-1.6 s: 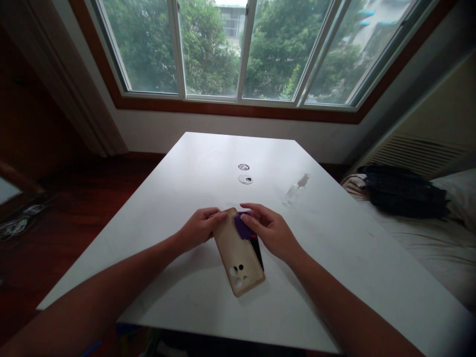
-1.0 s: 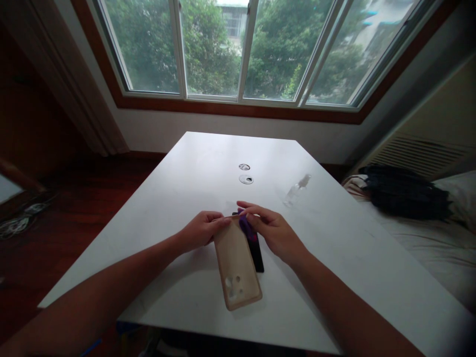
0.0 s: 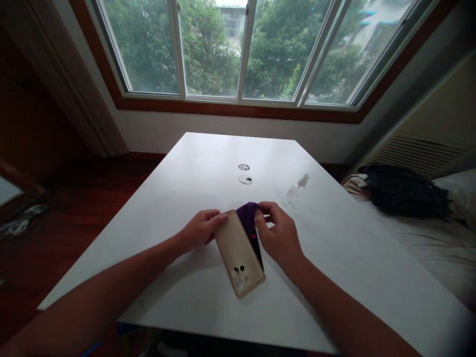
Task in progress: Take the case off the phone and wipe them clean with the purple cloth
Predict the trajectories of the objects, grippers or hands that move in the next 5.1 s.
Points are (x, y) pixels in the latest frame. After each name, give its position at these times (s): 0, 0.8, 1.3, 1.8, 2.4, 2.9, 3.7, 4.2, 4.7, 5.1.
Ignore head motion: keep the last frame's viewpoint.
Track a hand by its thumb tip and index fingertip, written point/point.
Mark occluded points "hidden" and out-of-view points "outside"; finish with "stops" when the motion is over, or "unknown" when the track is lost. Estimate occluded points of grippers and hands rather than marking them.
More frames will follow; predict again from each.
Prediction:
beige phone case: (237, 251) (241, 243) (236, 223) (249, 240) (238, 228) (238, 222) (235, 225) (237, 218) (241, 212) (243, 219)
purple cloth: (248, 216) (240, 226) (240, 223) (225, 242) (240, 227) (249, 213) (251, 223) (252, 218) (256, 216) (251, 224)
left hand: (229, 214)/(223, 228) (229, 216)/(225, 226) (231, 231)/(229, 239) (227, 244)/(222, 248) (232, 233)/(231, 237) (231, 228)/(227, 234) (231, 226)/(224, 237) (233, 228)/(228, 223) (223, 212)/(219, 199) (225, 228)/(237, 204)
right hand: (256, 210)/(255, 209) (239, 222)/(238, 211) (246, 226)/(236, 215) (232, 243)/(219, 233) (244, 229)/(236, 221) (255, 217)/(246, 202) (251, 223)/(242, 213) (255, 215)/(247, 206) (257, 213)/(251, 203) (249, 213)/(244, 209)

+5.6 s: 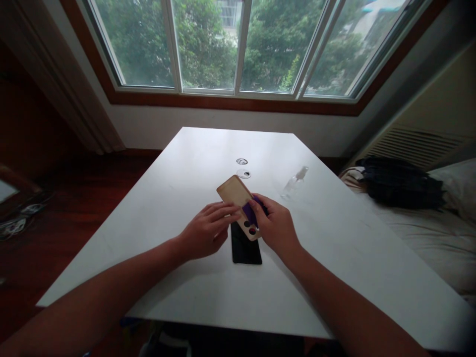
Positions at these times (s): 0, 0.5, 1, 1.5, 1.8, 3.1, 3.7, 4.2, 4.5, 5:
beige phone case: (240, 205) (238, 204) (233, 213) (232, 225) (231, 225) (229, 231) (225, 224) (225, 227) (226, 229) (230, 226)
purple cloth: (254, 210) (253, 210) (247, 213) (241, 223) (235, 219) (226, 228) (232, 226) (233, 222) (233, 227) (236, 222)
left hand: (225, 227)/(245, 217) (219, 221)/(236, 214) (225, 218)/(223, 217) (226, 231)/(222, 235) (224, 233)/(225, 236) (228, 237)/(223, 238) (225, 232)/(221, 236) (226, 233)/(220, 237) (227, 234)/(223, 236) (228, 234)/(225, 236)
right hand: (252, 201)/(247, 196) (251, 203)/(247, 195) (250, 210)/(240, 200) (241, 220)/(233, 209) (242, 224)/(231, 212) (232, 234)/(222, 226) (239, 233)/(228, 216) (238, 230)/(232, 218) (235, 232)/(229, 222) (240, 228)/(230, 217)

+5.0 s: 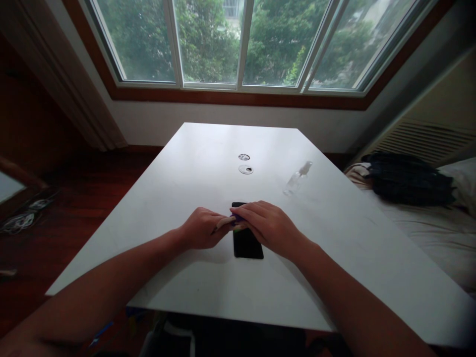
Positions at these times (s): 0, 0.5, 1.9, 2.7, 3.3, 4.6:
beige phone case: (231, 220) (233, 219) (232, 201) (239, 201) (239, 202) (242, 207)
purple cloth: (237, 216) (244, 213) (261, 193) (270, 191) (258, 192) (242, 208)
left hand: (230, 228)/(226, 231) (228, 224)/(224, 229) (219, 208)/(215, 215) (227, 216)/(228, 199) (225, 215)/(228, 217) (227, 222)/(232, 200)
right hand: (242, 222)/(231, 211) (249, 214)/(239, 205) (262, 192)/(261, 183) (268, 189)/(265, 183) (260, 197)/(258, 182) (238, 212)/(236, 210)

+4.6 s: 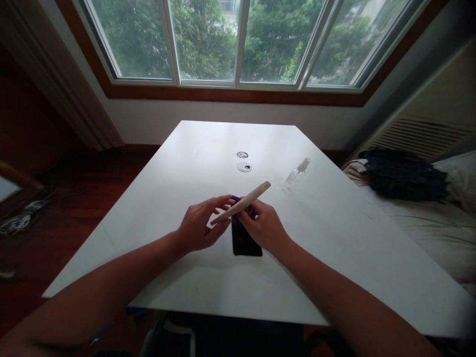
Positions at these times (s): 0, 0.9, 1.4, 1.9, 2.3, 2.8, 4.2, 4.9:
beige phone case: (241, 204) (222, 209) (223, 210) (219, 206) (221, 205) (222, 207) (229, 206) (223, 203)
purple cloth: (241, 205) (244, 216) (244, 213) (262, 193) (260, 196) (248, 197) (245, 208) (244, 204)
left hand: (226, 220)/(231, 198) (221, 223)/(230, 200) (231, 238)/(226, 195) (218, 217)/(215, 186) (217, 211)/(217, 188) (220, 211)/(217, 186) (236, 221)/(232, 202) (234, 210)/(233, 224)
right hand: (237, 209)/(235, 208) (239, 218)/(234, 221) (239, 214)/(235, 210) (267, 187)/(262, 187) (266, 188)/(260, 191) (254, 191)/(250, 193) (241, 203)/(235, 202) (245, 198)/(239, 199)

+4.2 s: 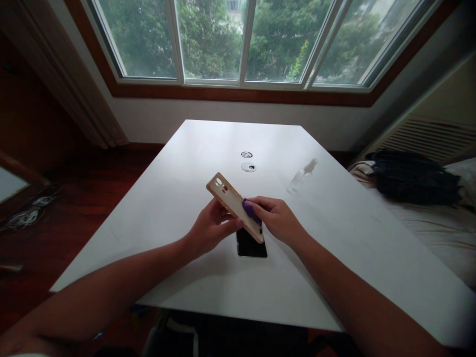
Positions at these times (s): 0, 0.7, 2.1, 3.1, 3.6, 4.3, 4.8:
beige phone case: (236, 206) (229, 203) (225, 201) stops
purple cloth: (251, 209) (250, 204) (249, 205) (251, 202) (259, 197) (246, 205) (248, 202)
left hand: (242, 222)/(239, 203) (240, 211)/(238, 224) (238, 208)/(239, 224) stops
right hand: (247, 203)/(240, 203) (251, 199)/(245, 200) (247, 209)/(244, 202) (257, 206)/(261, 187) (264, 195)/(278, 185) (248, 206)/(245, 203) (245, 205)/(242, 202)

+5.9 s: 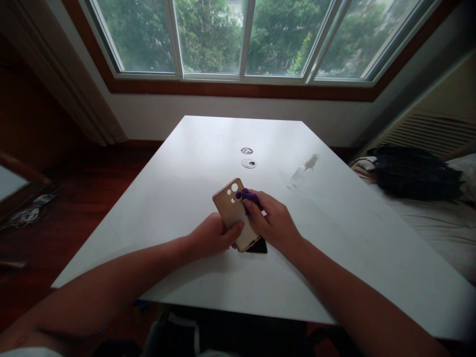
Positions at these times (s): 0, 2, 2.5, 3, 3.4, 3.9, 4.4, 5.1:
beige phone case: (238, 214) (220, 202) (222, 211) (224, 220) (227, 223) (223, 218) (232, 219) (231, 219)
purple cloth: (249, 198) (250, 194) (253, 193) (249, 201) (249, 203) (244, 210) (251, 198) (256, 196)
left hand: (244, 225)/(240, 238) (231, 211)/(232, 199) unknown
right hand: (248, 202)/(241, 194) (252, 200)/(247, 188) (255, 193)/(250, 199) (249, 200)/(244, 194) (248, 202)/(246, 205) (241, 205)/(240, 210) (251, 197)/(245, 191) (254, 197)/(248, 185)

